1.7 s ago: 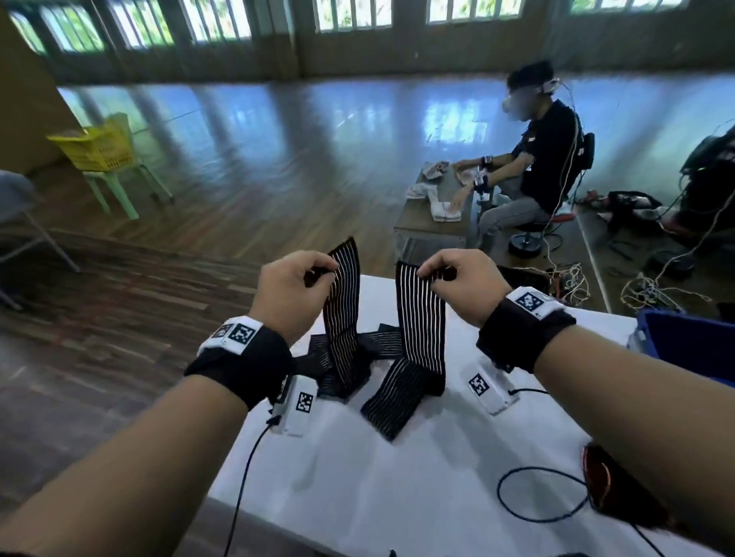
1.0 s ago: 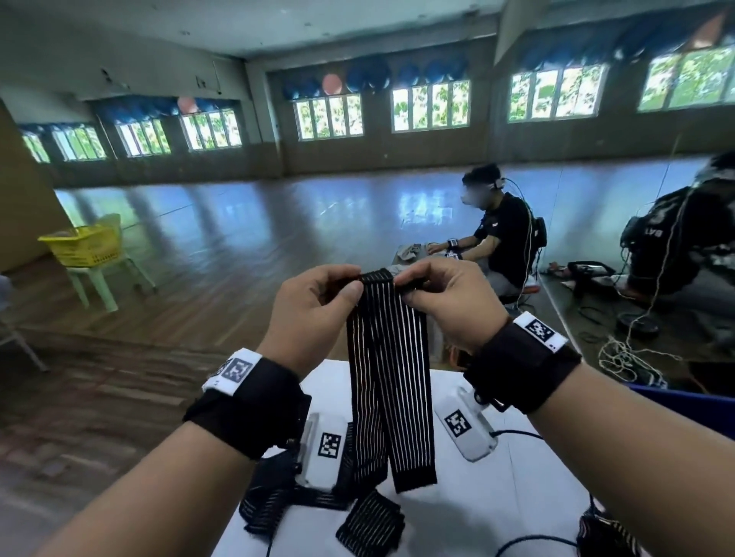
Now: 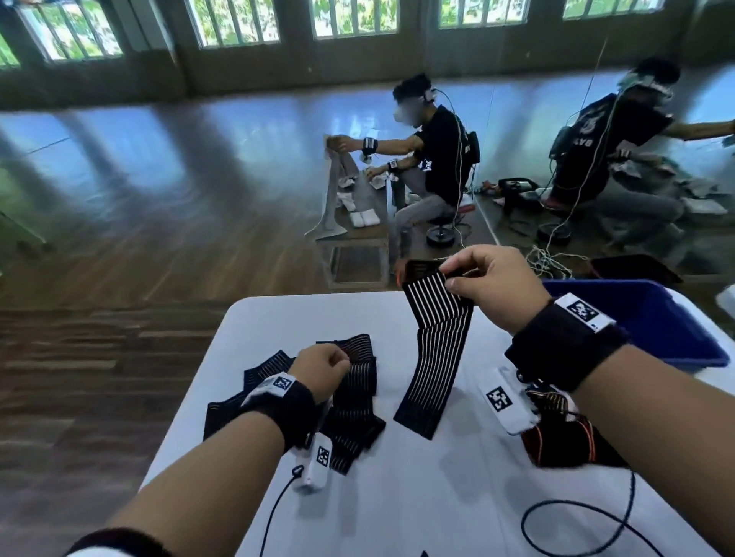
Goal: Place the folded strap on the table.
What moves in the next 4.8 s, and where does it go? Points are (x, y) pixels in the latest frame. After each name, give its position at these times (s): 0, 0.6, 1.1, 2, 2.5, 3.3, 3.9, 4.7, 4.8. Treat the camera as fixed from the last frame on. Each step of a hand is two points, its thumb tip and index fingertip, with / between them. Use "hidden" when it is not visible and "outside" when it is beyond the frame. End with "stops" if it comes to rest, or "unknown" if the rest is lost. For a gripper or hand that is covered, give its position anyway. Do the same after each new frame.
black striped strap: (439, 345) (426, 363) (425, 366) (440, 351) (458, 282) (490, 257) (454, 336) (440, 420) (444, 417)
left hand: (346, 363)/(349, 367) (346, 360)/(356, 362) (364, 324)/(377, 331) (409, 295)/(420, 292) (441, 171)/(437, 147) (474, 222)/(491, 194) (442, 238)/(454, 209) (423, 328)/(434, 311) (426, 327)/(437, 309)
right hand: (449, 287)/(444, 275) (459, 331)/(453, 321) (443, 334)/(433, 326) (441, 300)/(442, 293) (482, 204)/(491, 187) (517, 183)/(525, 166) (461, 443)/(448, 412) outside/(465, 504) outside/(466, 504)

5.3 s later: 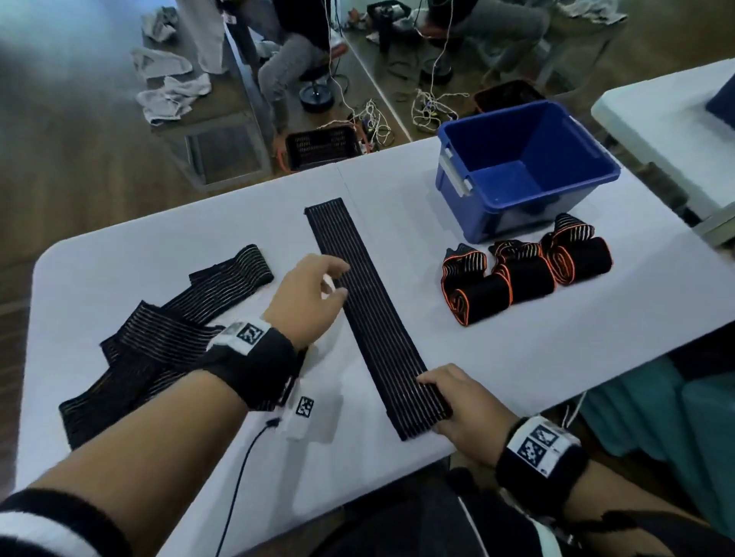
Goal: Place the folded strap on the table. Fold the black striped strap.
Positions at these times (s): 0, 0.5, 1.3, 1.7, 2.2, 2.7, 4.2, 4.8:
left hand: (344, 289)/(348, 270) (401, 443)/(390, 404) (392, 408)/(380, 396) (406, 409)/(384, 387) (389, 410)/(383, 381) (380, 382)/(370, 381) (373, 354)/(357, 343) (367, 350)/(369, 344)
right hand: (433, 420)/(415, 376) (444, 416)/(412, 389) (427, 392)/(417, 368) (420, 405)/(412, 371) (429, 388)/(412, 367) (425, 371)/(419, 346) (410, 344)/(410, 321) (407, 369)/(406, 336)

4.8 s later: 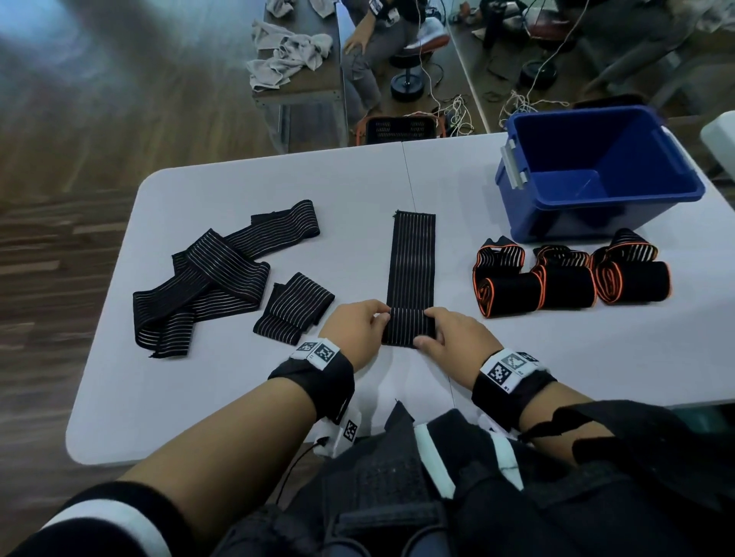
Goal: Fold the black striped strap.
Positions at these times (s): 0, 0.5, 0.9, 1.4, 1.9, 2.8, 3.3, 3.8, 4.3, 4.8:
black striped strap: (411, 281) (412, 274) (406, 289) (408, 292) (409, 285) (406, 309) (392, 310) (394, 322) (429, 341) (629, 366)
left hand: (385, 312)/(389, 309) (391, 319)/(391, 305) (394, 311)/(381, 337) (395, 315)/(391, 302) (391, 314)/(392, 298) (389, 310)/(374, 327) (384, 330)/(375, 286) (381, 320)/(381, 295) (413, 306)/(414, 292) (512, 304)/(522, 275)
right hand: (418, 338)/(425, 310) (429, 322)/(428, 306) (436, 316)/(443, 334) (429, 321)/(432, 301) (429, 316)/(431, 301) (412, 311)/(437, 334) (401, 329)/(398, 303) (412, 320)/(414, 302) (436, 333)/(444, 319) (642, 367)/(655, 357)

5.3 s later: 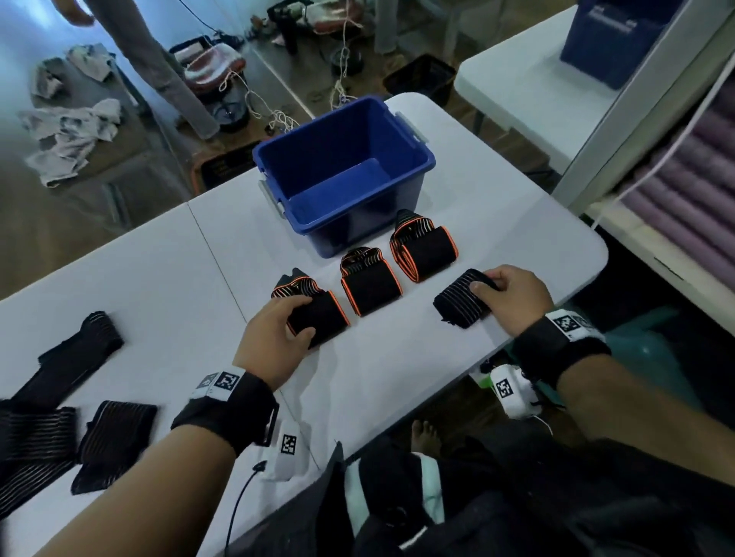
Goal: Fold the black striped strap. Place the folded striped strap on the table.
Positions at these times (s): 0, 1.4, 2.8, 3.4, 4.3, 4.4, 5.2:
black striped strap: (464, 299) (422, 319) stops
black striped strap: (115, 443) (126, 422) (120, 455) (103, 478) outside outside outside
left hand: (309, 332)/(310, 301) (115, 451)/(100, 448) (2, 510)/(14, 517) outside outside outside outside
right hand: (474, 284)/(479, 280) (147, 449)/(158, 435) (93, 424)/(77, 443) (35, 478)/(38, 467) outside outside outside

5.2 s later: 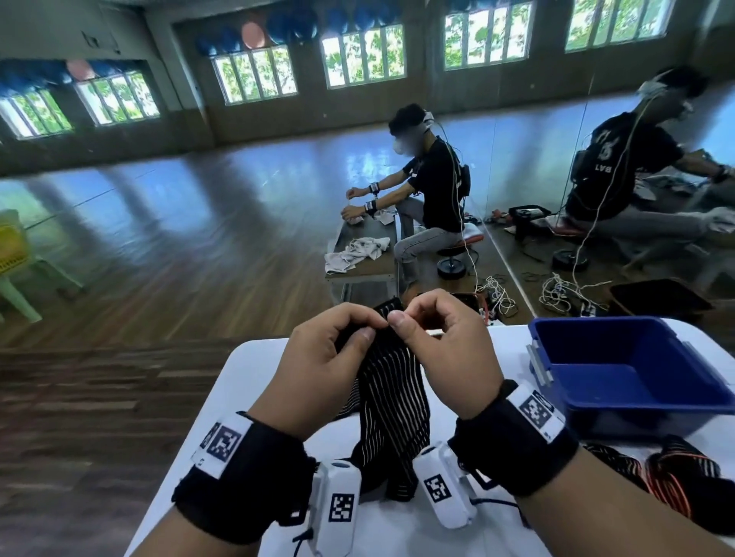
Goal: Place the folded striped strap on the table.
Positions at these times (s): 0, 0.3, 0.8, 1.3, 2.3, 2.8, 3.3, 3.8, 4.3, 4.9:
black striped strap: (395, 396) (396, 382) (429, 380) (460, 387) (442, 464) (439, 485) (441, 488) (443, 480) (442, 474) (436, 455)
black striped strap: (285, 436) (285, 436) (285, 436) (285, 436) (285, 436) (334, 490) (295, 502) (299, 507) stops
left hand: (368, 332)/(385, 329) (381, 297)/(395, 288) (415, 307)/(426, 285) (439, 300)/(451, 280) (430, 360)/(427, 337) (396, 515)/(399, 482) (366, 477)/(367, 471) (401, 394)/(396, 390) (404, 389)/(403, 375) (419, 526)/(420, 521)
right hand: (391, 318)/(407, 320) (406, 325)/(420, 303) (441, 306)/(457, 281) (461, 478)/(465, 451) outside/(469, 555) outside (469, 530)/(476, 536) (446, 400)/(444, 395) (447, 390)/(439, 383) (462, 502)/(458, 504)

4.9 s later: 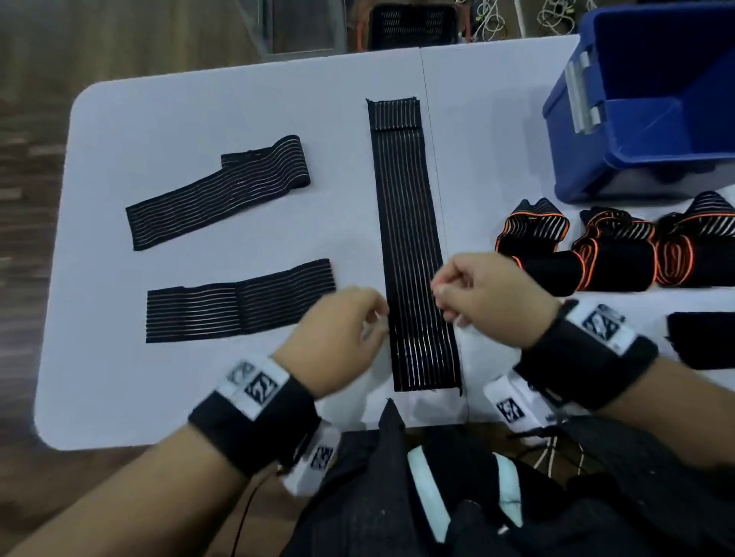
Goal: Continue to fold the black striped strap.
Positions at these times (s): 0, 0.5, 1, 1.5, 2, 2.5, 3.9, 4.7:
black striped strap: (411, 241) (408, 252) (408, 258) (409, 262) (405, 252) stops
left hand: (389, 322)/(390, 315) (377, 364)/(381, 349) (398, 410)/(394, 363) (396, 393)/(400, 364) (391, 345)/(380, 334) (408, 359)/(395, 322) (392, 319)/(389, 301) (387, 304)/(383, 313)
right hand: (441, 291)/(437, 295) (445, 336)/(442, 336) (427, 406)/(423, 356) (440, 383)/(430, 370) (431, 341)/(439, 333) (427, 361)/(436, 317) (427, 320)/(444, 295) (436, 312)/(448, 320)

